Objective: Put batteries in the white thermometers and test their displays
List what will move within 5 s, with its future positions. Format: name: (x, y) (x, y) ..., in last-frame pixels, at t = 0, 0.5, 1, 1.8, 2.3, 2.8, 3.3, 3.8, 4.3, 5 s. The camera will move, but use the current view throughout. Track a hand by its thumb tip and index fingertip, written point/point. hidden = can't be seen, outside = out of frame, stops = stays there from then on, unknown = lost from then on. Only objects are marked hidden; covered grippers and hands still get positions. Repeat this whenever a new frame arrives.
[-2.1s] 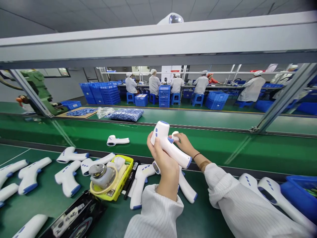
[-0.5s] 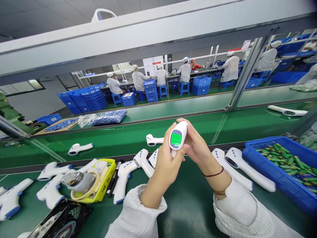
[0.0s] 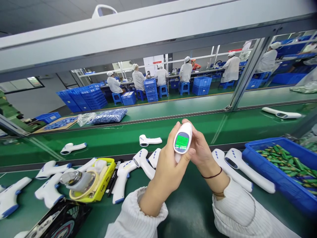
white infrared thermometer: (183, 140) (183, 140) (179, 140) (142, 138) (121, 143) (124, 138) (144, 139) (164, 144) (156, 140) (156, 140)
white infrared thermometer: (155, 158) (155, 158) (155, 158) (155, 158) (155, 158) (162, 169) (182, 132) (193, 130) (179, 138) (184, 138)
left hand: (192, 147)/(179, 125) (193, 148)/(180, 125) (189, 144)/(177, 124) (140, 132)/(146, 129) (119, 134)/(118, 128) (119, 132)/(117, 126) (138, 131)/(136, 127) (169, 139)/(161, 129) (173, 136)/(172, 128) (192, 148)/(184, 126)
right hand: (189, 126)/(181, 124) (189, 131)/(181, 124) (185, 137)/(179, 124) (154, 166)/(146, 162) (152, 147)/(152, 143) (153, 148)/(158, 146) (185, 125)/(189, 119) (196, 123)/(200, 116) (188, 126)/(188, 122) (192, 127)/(188, 123)

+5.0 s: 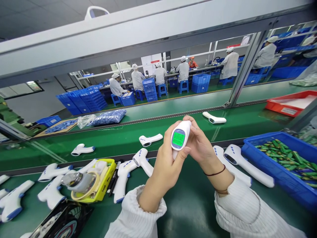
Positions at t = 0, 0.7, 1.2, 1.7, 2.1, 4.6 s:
white infrared thermometer: (180, 136) (180, 137) (180, 136) (163, 138) (145, 143) (154, 147)
left hand: (188, 145)/(180, 124) (187, 143)/(178, 124) (187, 141)/(177, 124) (155, 130)/(156, 124) (142, 139)/(146, 133) (140, 134)/(139, 126)
right hand: (188, 125)/(184, 121) (187, 130)/(185, 121) (187, 134)/(184, 121) (168, 150)/(161, 133) (162, 163)/(149, 158) unknown

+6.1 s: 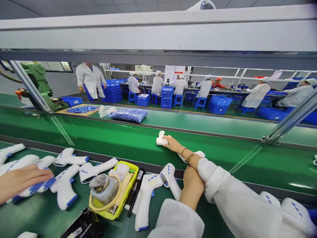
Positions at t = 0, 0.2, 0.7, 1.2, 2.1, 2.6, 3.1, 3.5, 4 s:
white infrared thermometer: (161, 139) (174, 136) (275, 183) (306, 209) (298, 205) (291, 198) (248, 190) (251, 193) (250, 192)
left hand: (199, 171)/(198, 169) (212, 172)/(214, 171) (293, 200)/(265, 160) outside/(277, 167) (310, 217)/(262, 164) (292, 205)/(254, 162) (196, 157)/(202, 152) (188, 158)/(200, 153) (184, 157)/(196, 150)
right hand: (162, 142)/(163, 139) (178, 131)/(177, 130) (308, 159)/(258, 157) (312, 178)/(275, 158) (305, 186)/(266, 161) (297, 189)/(264, 161) outside/(261, 221) outside outside

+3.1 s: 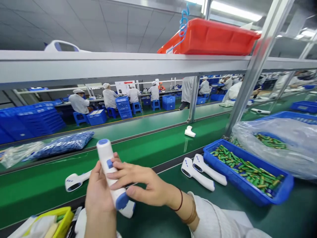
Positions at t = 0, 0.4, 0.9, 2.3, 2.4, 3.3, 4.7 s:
white infrared thermometer: (111, 171) (103, 173) (101, 172) (78, 172) (81, 171) (128, 153) (88, 175)
white infrared thermometer: (190, 132) (190, 132) (190, 132) hidden hidden (162, 145) (148, 160)
left hand: (110, 160)/(116, 152) (101, 165)/(110, 155) (93, 166)/(103, 155) (81, 158)/(86, 151) (83, 158)/(87, 150) (135, 154)/(119, 141) (155, 163)/(144, 140)
right hand: (126, 196)/(111, 188) (120, 211)/(106, 203) (117, 217)/(110, 201) unknown

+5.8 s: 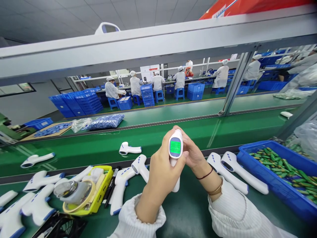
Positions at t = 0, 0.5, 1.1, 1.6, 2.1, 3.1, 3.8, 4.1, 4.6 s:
white infrared thermometer: (175, 148) (173, 144) (136, 144) (134, 142) (129, 141) (158, 143) (155, 142) (117, 147) (117, 147)
white infrared thermometer: (141, 166) (141, 166) (141, 166) (141, 166) (149, 165) (188, 129) (182, 135) (172, 141) (176, 144)
left hand: (184, 151)/(176, 128) (180, 147)/(169, 129) (133, 138)/(139, 135) (124, 137)/(126, 132) (117, 138)/(113, 132) (157, 135)/(145, 125) (157, 139)/(151, 137) (181, 148)/(169, 128) (187, 151)/(175, 127)
right hand: (181, 138)/(175, 129) (179, 138)/(174, 127) (151, 171)/(138, 166) (153, 150)/(156, 151) (149, 171)/(144, 161) (188, 125)/(184, 124) (185, 125)/(187, 121) (182, 131)/(172, 128) (184, 131)/(179, 125)

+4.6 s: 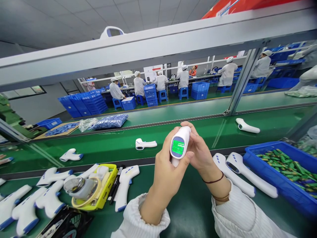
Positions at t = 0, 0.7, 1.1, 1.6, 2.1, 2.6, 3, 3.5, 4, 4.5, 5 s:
white infrared thermometer: (179, 144) (178, 144) (177, 144) (175, 144) (152, 147) (138, 148) (138, 147) (144, 146) (149, 146) (160, 145) (165, 155)
white infrared thermometer: (247, 126) (247, 126) (247, 126) (247, 126) (247, 126) (247, 126) (247, 126) (197, 133) (188, 121) (204, 130) (200, 135)
left hand: (190, 151)/(178, 128) (189, 151)/(178, 129) (188, 148)/(176, 129) (184, 146)/(174, 129) unknown
right hand: (188, 132)/(183, 126) (185, 134)/(182, 129) (183, 140)/(181, 128) (182, 138)/(179, 127) (160, 170)/(151, 162) (165, 163)/(160, 162) (163, 150)/(162, 141) (203, 126)/(201, 129) (201, 113)/(199, 116) (221, 117)/(217, 120) (214, 114)/(208, 121)

